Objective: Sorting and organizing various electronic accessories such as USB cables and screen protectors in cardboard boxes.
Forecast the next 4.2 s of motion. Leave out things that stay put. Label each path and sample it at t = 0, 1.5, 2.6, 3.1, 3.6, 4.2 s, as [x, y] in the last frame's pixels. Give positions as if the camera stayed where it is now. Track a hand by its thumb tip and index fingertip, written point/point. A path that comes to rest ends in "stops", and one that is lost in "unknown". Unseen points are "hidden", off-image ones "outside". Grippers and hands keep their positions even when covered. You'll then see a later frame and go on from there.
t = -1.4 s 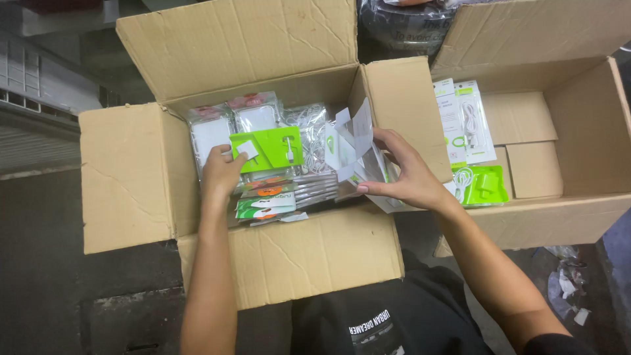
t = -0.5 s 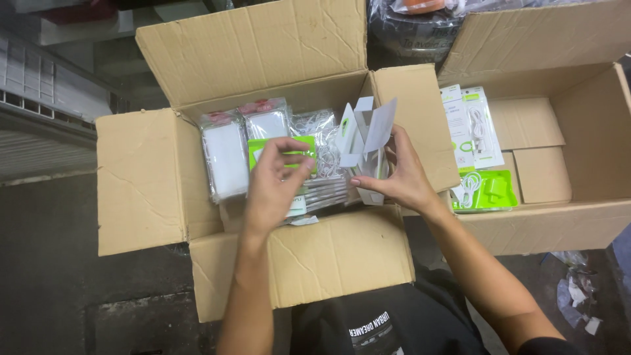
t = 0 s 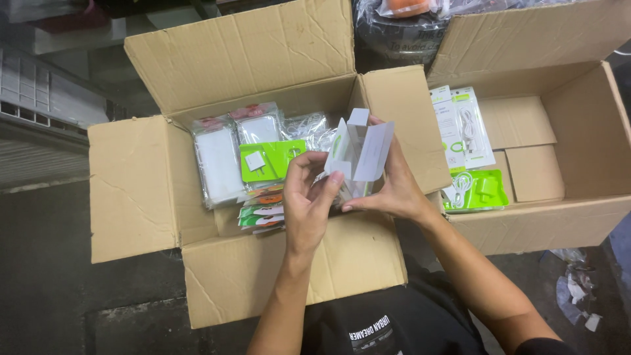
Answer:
clear USB charger retail box: [357, 158] [376, 172] [386, 172] [384, 174] [385, 175] [380, 174]
left hand: [339, 176]/[324, 156] [353, 175]/[349, 162] [357, 179]/[366, 162] [364, 179]/[368, 163] [366, 178]/[365, 166] [365, 173]/[361, 160]
right hand: [345, 207]/[375, 119] [365, 208]/[416, 157] [366, 197]/[386, 158] [376, 168]/[386, 152] [392, 155]/[390, 147] [384, 162]/[382, 144]

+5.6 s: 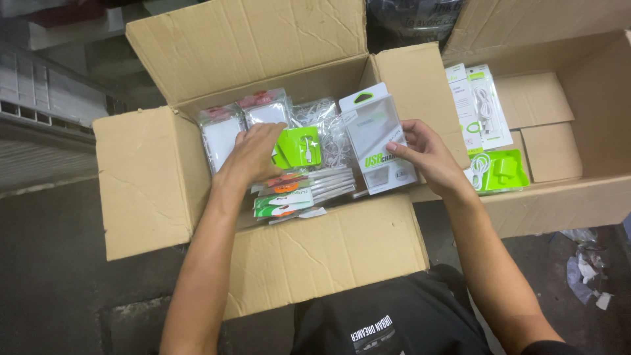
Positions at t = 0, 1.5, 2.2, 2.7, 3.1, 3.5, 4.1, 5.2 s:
green plastic insert tray: [292, 149] [395, 129] [405, 154] [403, 154] [401, 158] [397, 163] [405, 161] [420, 163]
clear USB charger retail box: [378, 140] [410, 104] [409, 111] [406, 110] [399, 113] [396, 114] [404, 108] [395, 156]
white charger with coiled cable: [306, 150] [401, 117] [403, 182] [404, 183] [404, 187] [405, 190] [410, 188] [436, 190]
left hand: [281, 174]/[283, 125] [406, 166]/[359, 115] [401, 150]/[394, 126] [401, 151]/[392, 127] [399, 157]/[385, 144] [399, 157]/[386, 152] [386, 146]/[386, 137] [399, 171]/[395, 128]
right hand: [392, 145]/[391, 130] [416, 148]/[404, 125] [409, 162]/[412, 130] [405, 162]/[410, 131] [403, 166]/[407, 133] [403, 172]/[406, 133] [419, 164]/[413, 127] [441, 146]/[423, 120]

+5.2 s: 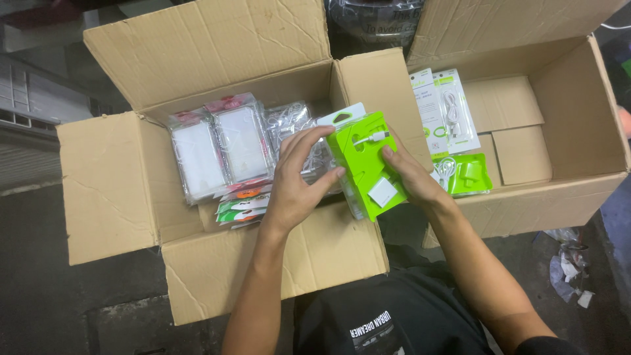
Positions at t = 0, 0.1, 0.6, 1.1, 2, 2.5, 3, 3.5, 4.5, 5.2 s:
green plastic insert tray: [369, 165] [368, 165] [366, 166] [369, 154] [372, 160] [375, 152] [375, 132] [375, 130] [313, 132] [302, 136]
clear USB charger retail box: [345, 158] [343, 160] [342, 163] [343, 142] [338, 152] [345, 145] [368, 106] [389, 89] [306, 92] [278, 114]
white charger with coiled cable: [382, 191] [380, 191] [382, 190] [358, 166] [318, 157] [291, 151] [336, 164] [341, 158] [249, 164] [249, 166]
left hand: [339, 173]/[330, 131] [335, 174]/[330, 127] [338, 164]/[323, 117] [324, 148]/[325, 129] [281, 142]/[295, 134] [294, 151]/[287, 135] [342, 168]/[329, 161] [356, 170]/[327, 147] [263, 163]/[244, 154] [260, 164]/[247, 158]
right hand: [385, 147]/[374, 121] [385, 146]/[368, 132] [384, 144]/[365, 127] [387, 138]/[382, 112] [388, 139]/[375, 115] [395, 136]/[384, 115] [383, 132]/[387, 115] [380, 134]/[393, 114] [312, 126]/[331, 81] [296, 133]/[308, 110]

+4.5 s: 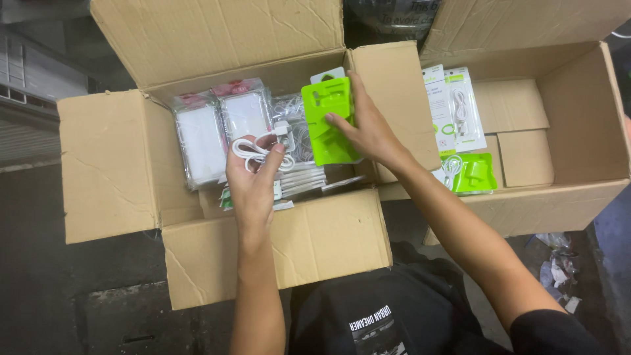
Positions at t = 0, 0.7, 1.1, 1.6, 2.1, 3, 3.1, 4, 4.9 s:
green plastic insert tray: [330, 121] [316, 126] [319, 127] [332, 112] [356, 118] [363, 122] [363, 122] [364, 135] [364, 140]
clear USB charger retail box: [328, 79] [293, 102] [345, 102] stops
white charger with coiled cable: [265, 150] [263, 152] [258, 151] [271, 146] [283, 147] [294, 150] [293, 150] [345, 142] [339, 154]
left hand: [279, 150]/[260, 140] [275, 151]/[261, 144] [267, 147]/[257, 141] [263, 145]/[263, 134] [305, 145]/[281, 128] [307, 145]/[291, 133] [302, 144]/[288, 132] [346, 154]/[343, 127] [333, 151]/[318, 128]
right hand: [329, 116]/[352, 71] [309, 123]/[322, 100] [318, 128]/[320, 110] [346, 144]/[341, 135] [346, 170]/[348, 169] [377, 134]/[375, 114] [377, 131]/[374, 114] [376, 139]/[367, 124] [378, 138]/[370, 126]

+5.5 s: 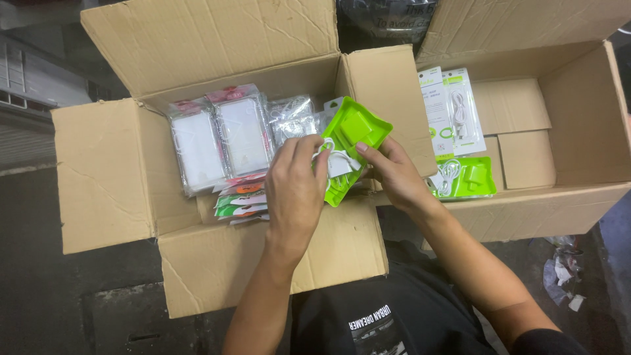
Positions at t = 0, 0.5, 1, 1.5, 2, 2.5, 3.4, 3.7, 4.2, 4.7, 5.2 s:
green plastic insert tray: [350, 150] [349, 148] [353, 140] [354, 144] [349, 157] [346, 160] [344, 170] [346, 164] [382, 125] [392, 124] [393, 129]
clear USB charger retail box: [331, 111] [331, 111] [331, 111] [331, 111] [331, 111] [331, 111] [331, 111] [331, 111] [331, 111] [332, 138] [342, 145]
white charger with coiled cable: [333, 162] [334, 158] [339, 150] [343, 155] [340, 170] [341, 172] [334, 189] [337, 184] [368, 136] [375, 134] [378, 139]
left hand: [326, 153]/[318, 139] [320, 157]/[318, 133] [323, 167]/[328, 134] [331, 171]/[339, 148] [331, 167]/[341, 148] [336, 162]/[336, 147] [323, 177]/[326, 174] [332, 174]/[338, 161] [295, 134]/[297, 125] [337, 147]/[326, 129] [348, 138]/[321, 117]
right hand: [362, 147]/[353, 135] [361, 146]/[353, 134] [366, 141]/[357, 129] [373, 140]/[361, 133] [361, 149]/[349, 138] [362, 147]/[349, 140] [357, 150]/[343, 150] [346, 167]/[341, 147] [386, 130]/[384, 112] [395, 126]/[396, 110] [397, 131]/[397, 115]

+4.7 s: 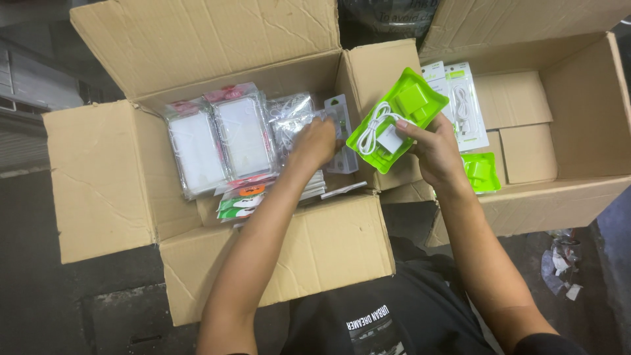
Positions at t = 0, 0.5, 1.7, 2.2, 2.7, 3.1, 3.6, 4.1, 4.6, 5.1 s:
green plastic insert tray: [397, 120] [399, 125] [455, 113] [443, 114] [413, 116] [408, 115] [392, 124] [321, 138] [259, 189] [264, 198]
clear USB charger retail box: [339, 136] [348, 143] [412, 102] [385, 141] [376, 138] [398, 134] [375, 126] [394, 144] [364, 144] [318, 131]
white charger with coiled cable: [381, 131] [383, 136] [438, 127] [426, 126] [406, 122] [398, 122] [377, 133] [309, 149] [247, 193] [251, 201]
left hand: [341, 144]/[329, 126] [351, 134]/[323, 113] [360, 132]/[353, 90] [397, 162]/[403, 137] [397, 163]/[396, 145] [362, 148]/[358, 133] [363, 150]/[352, 128] [290, 167]/[279, 141] [226, 202]/[228, 182] [233, 201]/[226, 179]
right hand: [401, 122]/[402, 105] [403, 127]/[402, 110] [465, 118]/[458, 92] [456, 116]/[446, 99] [430, 112]/[416, 101] [424, 113]/[412, 101] [397, 142]/[402, 110] [394, 176]/[382, 118] [377, 170]/[388, 107] [345, 155]/[359, 102]

